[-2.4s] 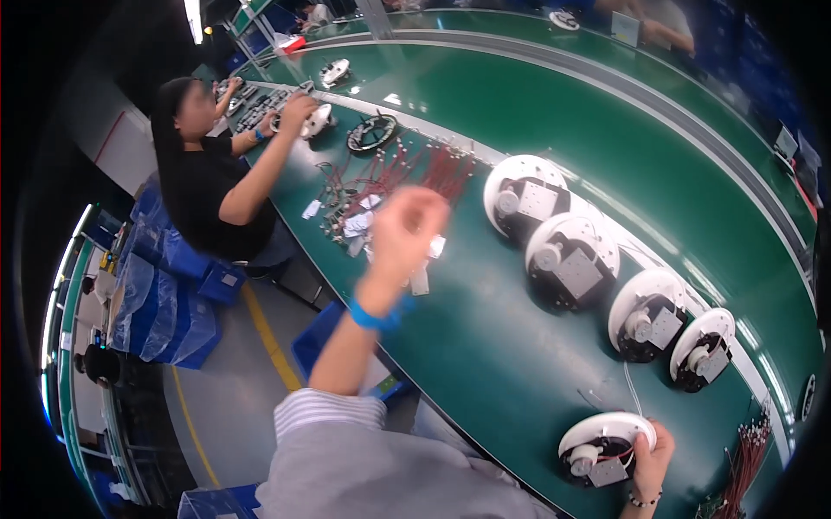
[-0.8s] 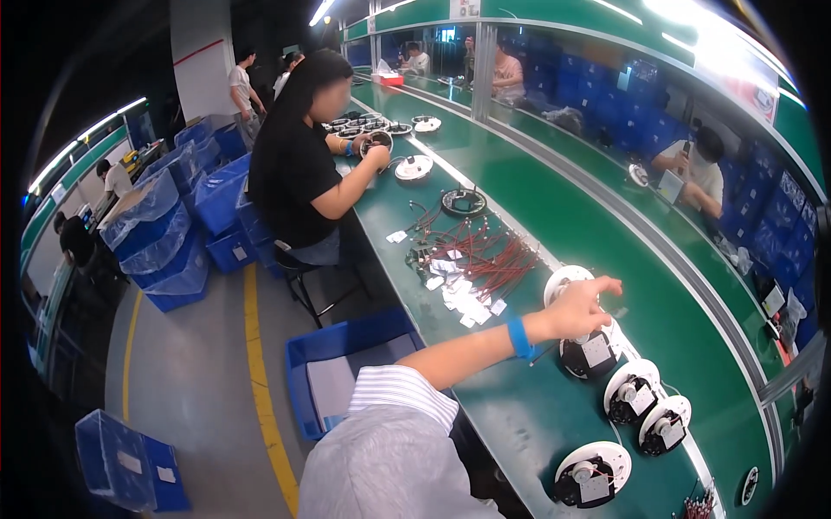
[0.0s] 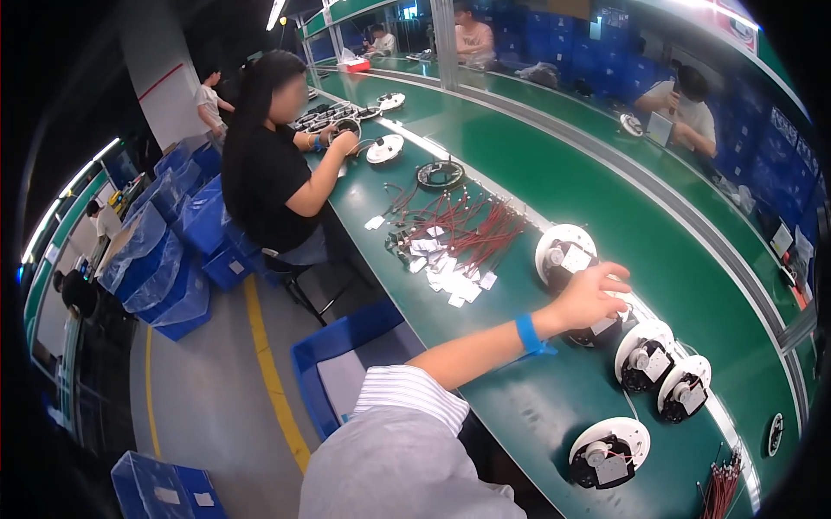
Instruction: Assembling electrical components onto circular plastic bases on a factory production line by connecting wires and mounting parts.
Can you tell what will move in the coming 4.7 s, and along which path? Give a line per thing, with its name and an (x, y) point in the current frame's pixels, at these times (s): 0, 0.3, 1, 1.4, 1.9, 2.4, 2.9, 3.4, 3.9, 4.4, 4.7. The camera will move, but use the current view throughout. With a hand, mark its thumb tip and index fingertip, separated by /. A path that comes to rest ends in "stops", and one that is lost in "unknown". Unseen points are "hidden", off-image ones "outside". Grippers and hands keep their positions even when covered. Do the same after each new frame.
red wire with white board: hidden hidden (624, 342) (676, 344) (679, 349) (690, 439) (644, 401) (632, 422) (671, 469) (620, 482) (610, 488)
red wire with green board: hidden hidden hidden (716, 501) (681, 424) (699, 409) (660, 362) (631, 427) (650, 486) (641, 459) (640, 446)
left hand: (622, 303)/(625, 275) (585, 355)/(597, 346) (592, 293)/(598, 293) (628, 325)/(634, 311) (664, 365)/(663, 368) (639, 422)/(651, 430) (665, 372)/(661, 376) (673, 354)/(679, 354) (682, 415)/(702, 382) (640, 422)/(622, 424) (639, 424)/(623, 425)

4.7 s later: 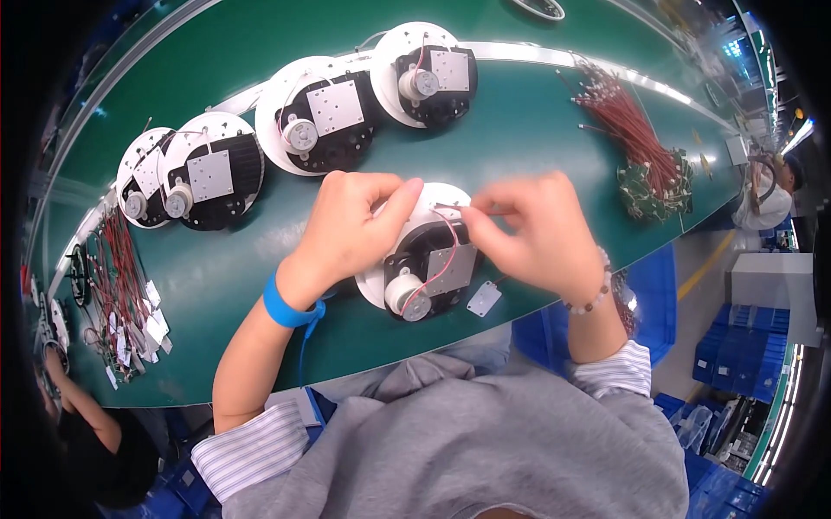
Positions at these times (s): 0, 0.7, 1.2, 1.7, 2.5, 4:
round white base with black motor plate: (422, 254) (427, 260) (441, 258) (441, 260) (437, 253) (444, 274)
red wire with white board: (484, 293) (482, 309) (491, 313) (515, 320) (517, 314) (475, 254)
red wire with green board: (452, 208) (438, 199) (476, 211) (452, 222) hidden (336, 244)
left hand: (415, 187)/(400, 206) (415, 185)/(425, 204) (411, 209)/(424, 216) (401, 224)/(421, 221) (420, 218)/(433, 197) (254, 250)/(243, 213)
right hand: (475, 214)/(483, 210) (447, 205)/(448, 202) (514, 165)/(516, 181) (490, 213)/(486, 214) (475, 217)/(477, 215) (439, 209)/(425, 221)

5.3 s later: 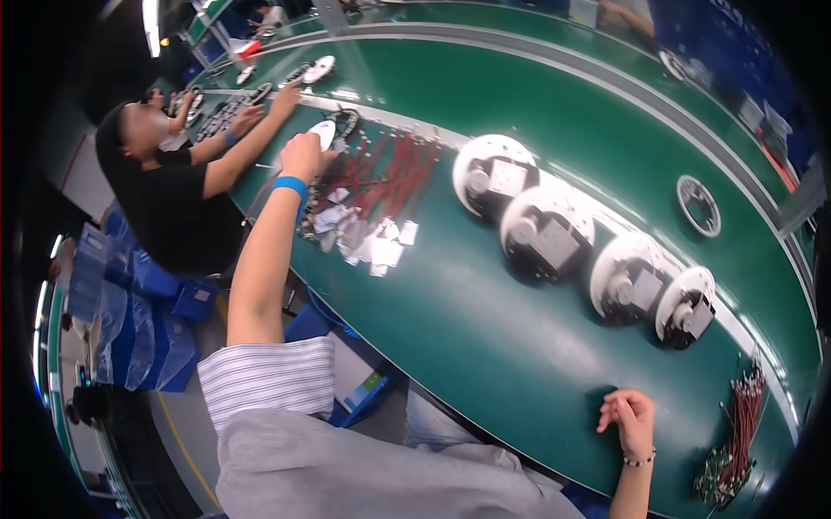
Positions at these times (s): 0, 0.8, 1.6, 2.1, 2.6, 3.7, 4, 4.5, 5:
round white base with black motor plate: (319, 139) (332, 151) hidden hidden hidden hidden hidden hidden hidden
red wire with white board: hidden hidden (353, 122) (585, 169) (576, 156) (563, 185) (627, 360) (636, 379) (708, 346)
red wire with green board: hidden hidden hidden hidden hidden (773, 441) (712, 423) (648, 379) (724, 341)
left hand: (337, 157)/(318, 154) (427, 199)/(417, 193) (352, 113)/(362, 115) (569, 179)/(578, 161) (570, 171)/(586, 153) (566, 169)/(593, 156) (644, 313)/(646, 315) (638, 385)/(634, 395) (631, 391)/(643, 374)
right hand: (621, 397)/(610, 401) (608, 404)/(599, 403) (612, 407)/(602, 405) (733, 442)/(737, 440) (743, 435)/(743, 434) unknown

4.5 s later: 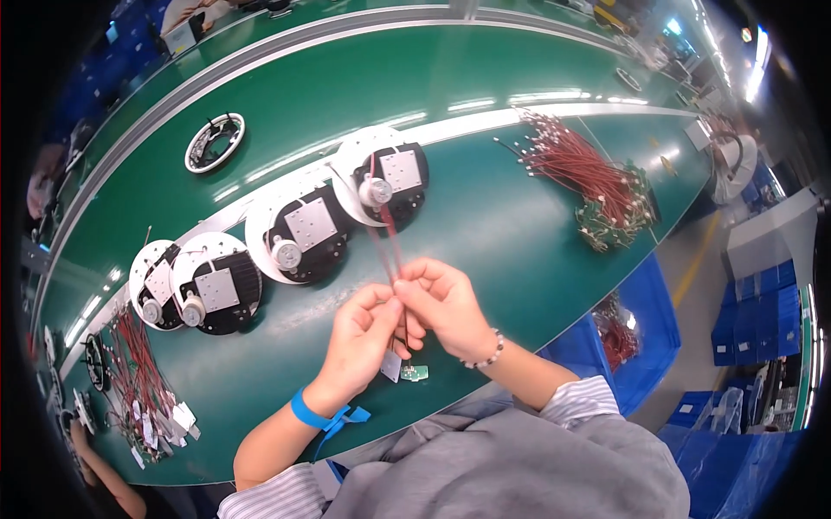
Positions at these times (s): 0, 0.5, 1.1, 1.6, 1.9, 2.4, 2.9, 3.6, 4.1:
round white base with black motor plate: (380, 178) (380, 178) (421, 293) (421, 322) stops
red wire with white board: (390, 292) (443, 172) (470, 277) (483, 262) (455, 259) (457, 264) (422, 280) (422, 283) (459, 282)
red wire with green board: (400, 279) (454, 149) (484, 301) (496, 273) (513, 298) (419, 271) (398, 282) (417, 295) (427, 291)
left hand: (396, 295)/(409, 302) (408, 298)/(405, 270) (355, 264)/(360, 241) (377, 278)/(383, 293) (380, 278)/(384, 292) (367, 264)/(380, 267) (370, 268)/(370, 289) (348, 285)/(378, 294) (374, 297)/(391, 297)
right hand: (405, 284)/(402, 283) (452, 93)/(421, 117) (411, 212)/(425, 239) (469, 209)/(444, 208) (461, 258)/(453, 270) (480, 261)/(489, 262) (441, 283)/(444, 282) (444, 289)/(436, 282) (453, 294)/(448, 290)

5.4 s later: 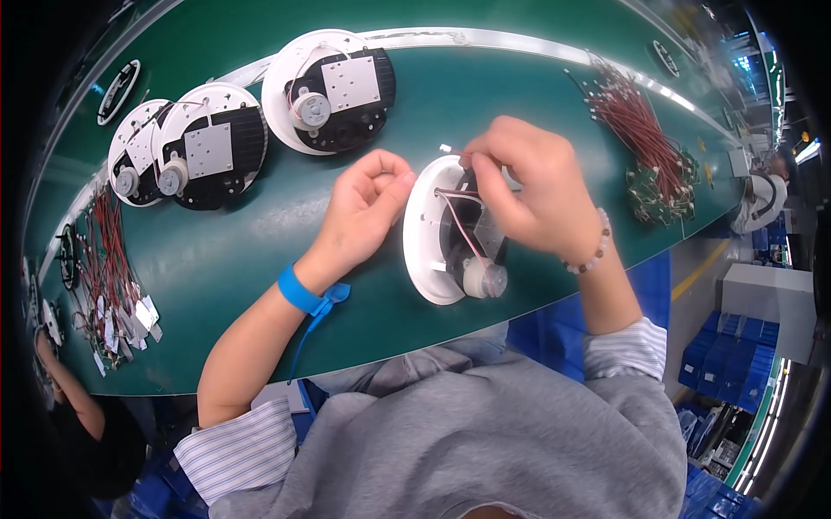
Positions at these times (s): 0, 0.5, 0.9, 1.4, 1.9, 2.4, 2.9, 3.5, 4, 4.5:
round white base with black motor plate: (454, 231) (450, 232) (450, 225) (450, 228) (462, 238) (464, 243) (471, 268) (41, 309) (60, 317) (57, 312)
red wire with white board: (457, 152) (447, 192) (451, 195) (457, 198) (462, 202) (475, 199) (491, 207) hidden hidden hidden
red wire with green board: (457, 193) hidden hidden hidden (514, 239) (450, 207) (472, 221) hidden hidden hidden
left hand: (413, 176)/(414, 179) (413, 178)/(419, 184) (412, 181)/(427, 180) (408, 188)/(426, 179) (312, 191)/(324, 182) (207, 241)/(202, 222) (449, 232)/(427, 240) (70, 293)/(63, 302) (79, 277)/(75, 279) (110, 275)/(108, 278)
right hand: (483, 158)/(477, 150) (471, 195)/(471, 192) (474, 192)/(455, 181) (467, 189)/(457, 180) (449, 175)/(442, 176) (455, 187)/(442, 190) (475, 181)/(471, 194) (473, 159)/(463, 182) (466, 176)/(457, 192) (462, 182)/(455, 197)

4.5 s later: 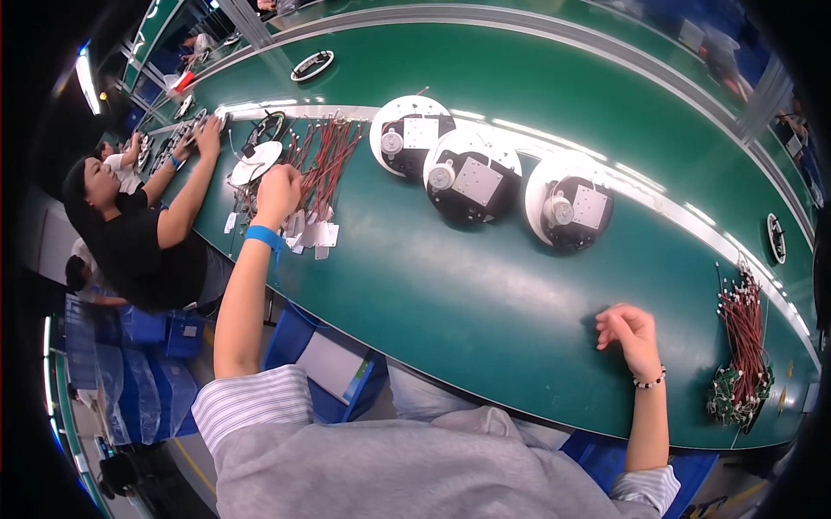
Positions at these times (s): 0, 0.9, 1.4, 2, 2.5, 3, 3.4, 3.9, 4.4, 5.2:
round white base with black motor plate: (569, 201) (569, 201) (569, 201) (569, 201) (569, 201) (569, 201) (569, 201) (569, 201) (569, 201) (552, 194)
red wire with white board: hidden (231, 138) (267, 149) (511, 280) (546, 289) (541, 318) (570, 298) (573, 316) (600, 336) (614, 177)
red wire with green board: hidden hidden hidden hidden hidden hidden (769, 393) (597, 359) (622, 328) (620, 158)
red wire with green board: hidden hidden hidden hidden hidden (723, 293) (672, 296) stops
left hand: (304, 180)/(299, 179) (258, 141)/(259, 145) (280, 145)/(279, 137) (526, 251)/(532, 246) (543, 297)/(549, 295) (557, 293)/(558, 292) (569, 305)/(570, 308) (571, 320)/(572, 323) (575, 336)/(581, 346) (562, 316)/(572, 279)
right hand: (612, 313)/(602, 321) (611, 314)/(603, 321) (613, 316)/(604, 324) (746, 357)/(750, 356) (760, 363)/(758, 363) (734, 329)/(743, 317) (762, 394)/(771, 387) (611, 370)/(617, 362) (557, 354)/(567, 361) (616, 177)/(604, 194)

